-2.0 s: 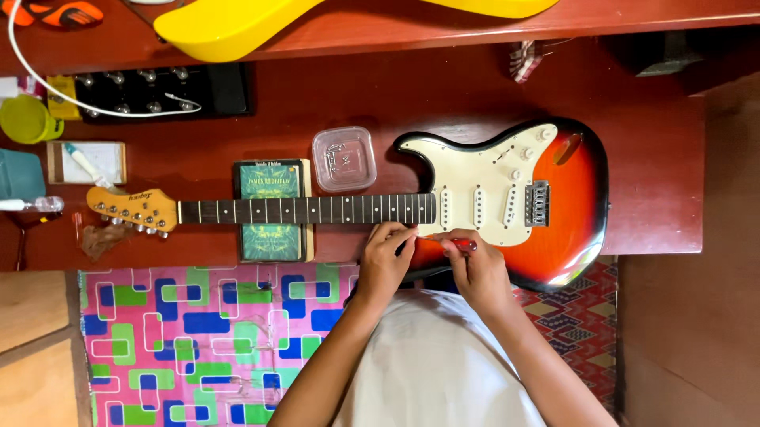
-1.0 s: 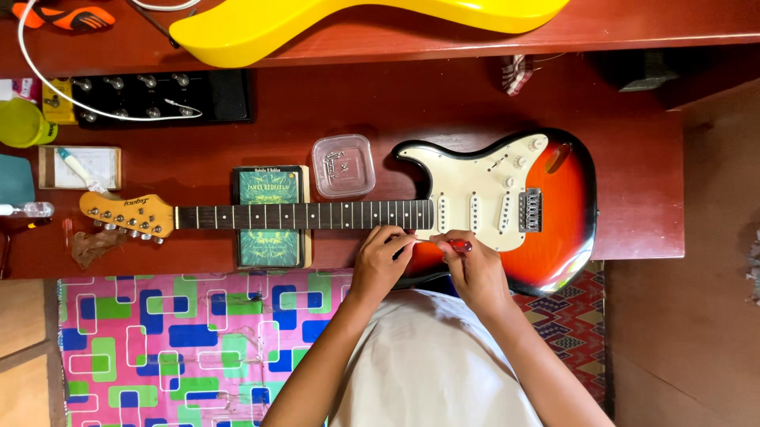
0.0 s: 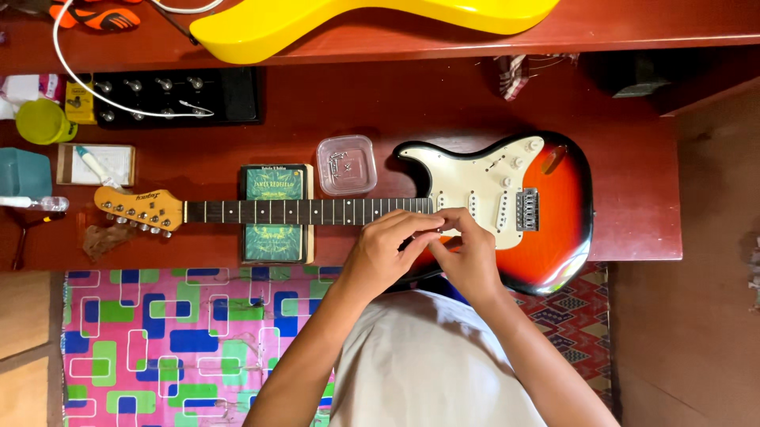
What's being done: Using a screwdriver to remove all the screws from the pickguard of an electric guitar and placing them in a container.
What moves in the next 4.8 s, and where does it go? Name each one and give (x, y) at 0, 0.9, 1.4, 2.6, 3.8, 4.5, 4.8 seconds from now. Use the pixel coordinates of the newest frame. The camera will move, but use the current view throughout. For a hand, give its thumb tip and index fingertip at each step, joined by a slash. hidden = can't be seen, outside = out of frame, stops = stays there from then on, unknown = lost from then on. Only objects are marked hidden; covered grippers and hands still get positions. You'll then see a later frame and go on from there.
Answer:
red-handled screwdriver: (437, 229) (434, 222) (434, 222) (443, 220) (482, 216) (597, 181) (612, 136)
left hand: (435, 233)/(444, 225) (444, 227)/(451, 219) (446, 230)/(437, 220) (443, 227)/(439, 215) (346, 192)/(348, 191) (417, 162)/(420, 162) (535, 156)/(538, 146)
right hand: (431, 235)/(436, 218) (437, 230)/(434, 195) (430, 237)/(429, 219) (437, 235)/(438, 216) (479, 221)/(481, 208) (588, 182)/(595, 174) (609, 137)/(615, 132)

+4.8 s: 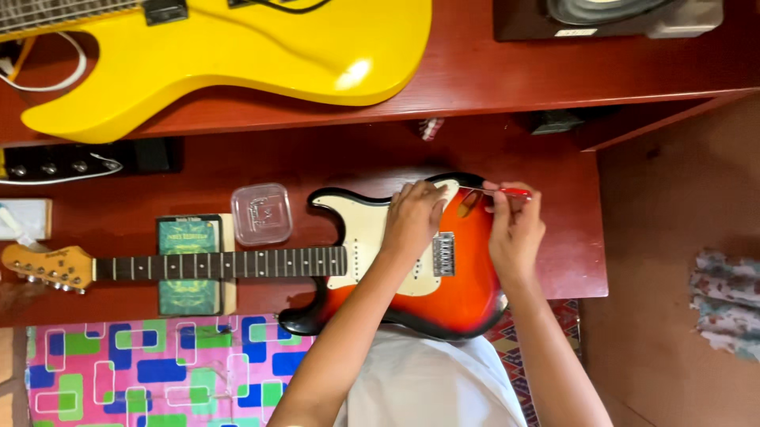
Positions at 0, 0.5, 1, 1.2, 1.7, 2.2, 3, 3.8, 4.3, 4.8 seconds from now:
red-handled screwdriver: (502, 191) (498, 188) (496, 189) (493, 190) (493, 179) (485, 170) (488, 166) (484, 171) (491, 169) (497, 174)
left hand: (443, 204)/(446, 193) (449, 200)/(457, 189) (449, 198)/(457, 188) (448, 198)/(457, 187) (477, 175)/(495, 152) (500, 173)/(494, 164) (501, 171)/(490, 157) (500, 178)/(490, 165) (512, 181)/(507, 159) (509, 178)/(524, 165)
right hand: (499, 191)/(505, 187) (498, 189)/(499, 183) (495, 193)/(497, 186) (492, 193)/(494, 186) (481, 184)/(480, 177) (475, 189)/(477, 175) (470, 177)/(468, 162) (474, 187)/(475, 167) (481, 179)/(491, 149) (488, 181)/(492, 165)

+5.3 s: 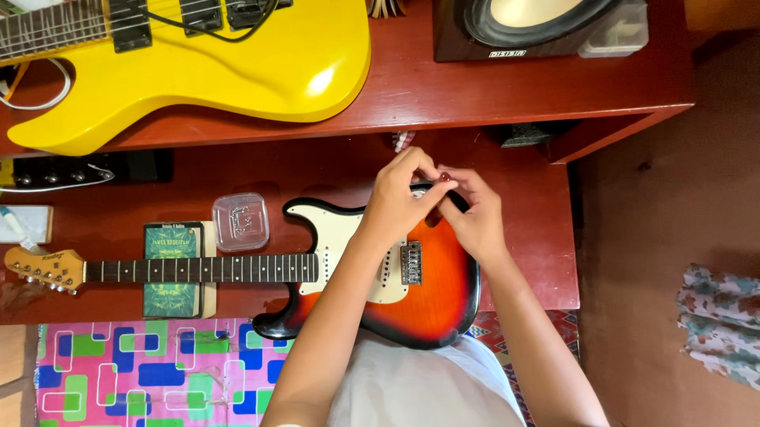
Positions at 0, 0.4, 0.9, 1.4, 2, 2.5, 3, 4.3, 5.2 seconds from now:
red-handled screwdriver: (444, 178) (448, 186) (442, 183) (449, 183) (452, 181) (525, 190) (515, 197) (317, 283) (295, 254)
left hand: (448, 184)/(439, 175) (455, 192)/(450, 177) (451, 191)/(453, 164) (452, 191)/(453, 171) (425, 185)/(433, 174) (418, 203)/(420, 201) (424, 200)/(419, 196) (234, 231)/(232, 227) (242, 243)/(245, 235)
right hand: (436, 195)/(439, 175) (430, 192)/(438, 180) (438, 192)/(438, 177) (443, 198)/(445, 171) (450, 188)/(447, 169) (521, 195)/(531, 181) (512, 200)/(521, 187) (317, 284)/(327, 276) (295, 254)/(299, 247)

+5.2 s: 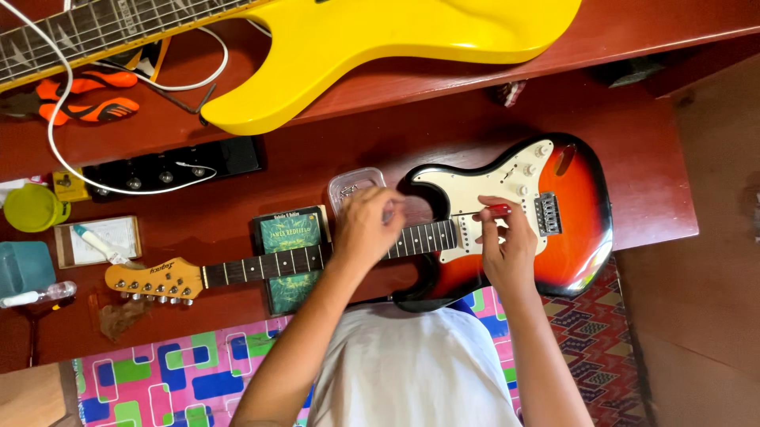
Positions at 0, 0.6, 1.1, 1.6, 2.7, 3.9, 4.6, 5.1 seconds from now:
red-handled screwdriver: (489, 211) (468, 209) (475, 206) (480, 201) (496, 202) (486, 198) (497, 218) (502, 206)
left hand: (400, 214)/(404, 206) (481, 216)/(485, 181) (490, 211)/(480, 201) (499, 206)/(491, 186) (511, 211)/(505, 202) (503, 203)/(499, 195) (448, 221)/(448, 222) (453, 220)/(448, 218)
right hand: (491, 211)/(491, 204) (469, 220)/(476, 206) (470, 216)/(472, 205) (467, 210)/(469, 200) (483, 214)/(490, 197) (475, 213)/(480, 187) (497, 228)/(489, 217) (500, 209)/(493, 200)

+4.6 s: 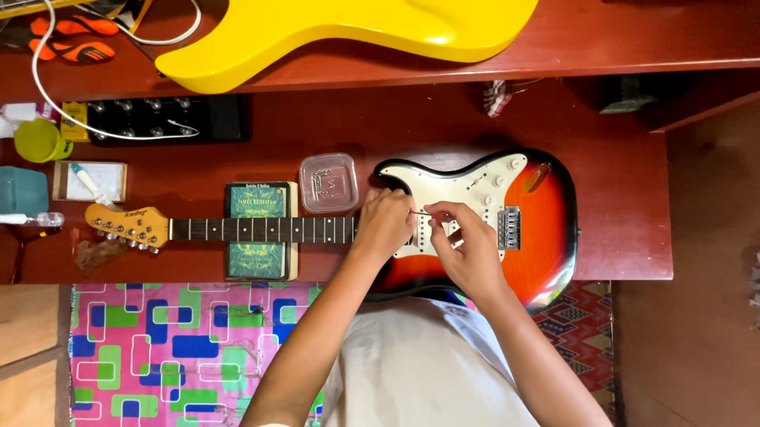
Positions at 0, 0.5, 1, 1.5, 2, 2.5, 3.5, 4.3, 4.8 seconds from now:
red-handled screwdriver: (437, 215) (444, 204) (453, 199) (466, 216) (575, 197) (565, 199) (560, 188) (544, 186) (547, 188)
left hand: (411, 217)/(411, 218) (414, 217)/(409, 214) (349, 197)/(344, 191) (322, 189)/(324, 191) (501, 213)/(508, 206) (505, 209)/(508, 209) (556, 191)/(578, 174) (562, 192)/(548, 179) (576, 198)/(584, 165)
right hand: (436, 224)/(428, 212) (443, 207)/(436, 196) (451, 201)/(450, 191) (467, 217)/(467, 206) (582, 195)/(580, 189) (565, 199)/(564, 194) (548, 199)/(568, 165) (533, 201)/(538, 183) (535, 197)/(545, 183)

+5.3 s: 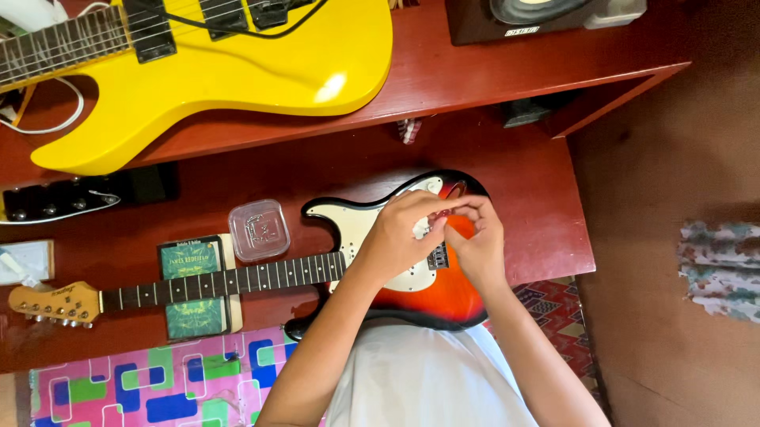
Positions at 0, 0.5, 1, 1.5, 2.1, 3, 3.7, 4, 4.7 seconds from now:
red-handled screwdriver: (441, 213) (443, 214) (440, 214) (422, 209) (407, 210) (147, 250) (244, 253) (362, 238) (449, 284)
left hand: (450, 219)/(460, 208) (452, 220)/(444, 207) (454, 223)/(457, 195) (435, 209)/(427, 207) (423, 213)/(413, 209) (161, 244)/(144, 241) (233, 258)/(223, 243) (316, 223)/(321, 212) (386, 289)/(387, 282)
right hand: (448, 225)/(456, 202) (433, 226)/(434, 210) (433, 224)/(445, 197) (438, 233)/(437, 224) (429, 229)/(431, 230) (266, 241)/(271, 240) (252, 279)/(259, 265) (352, 234)/(345, 240) (436, 280)/(430, 287)

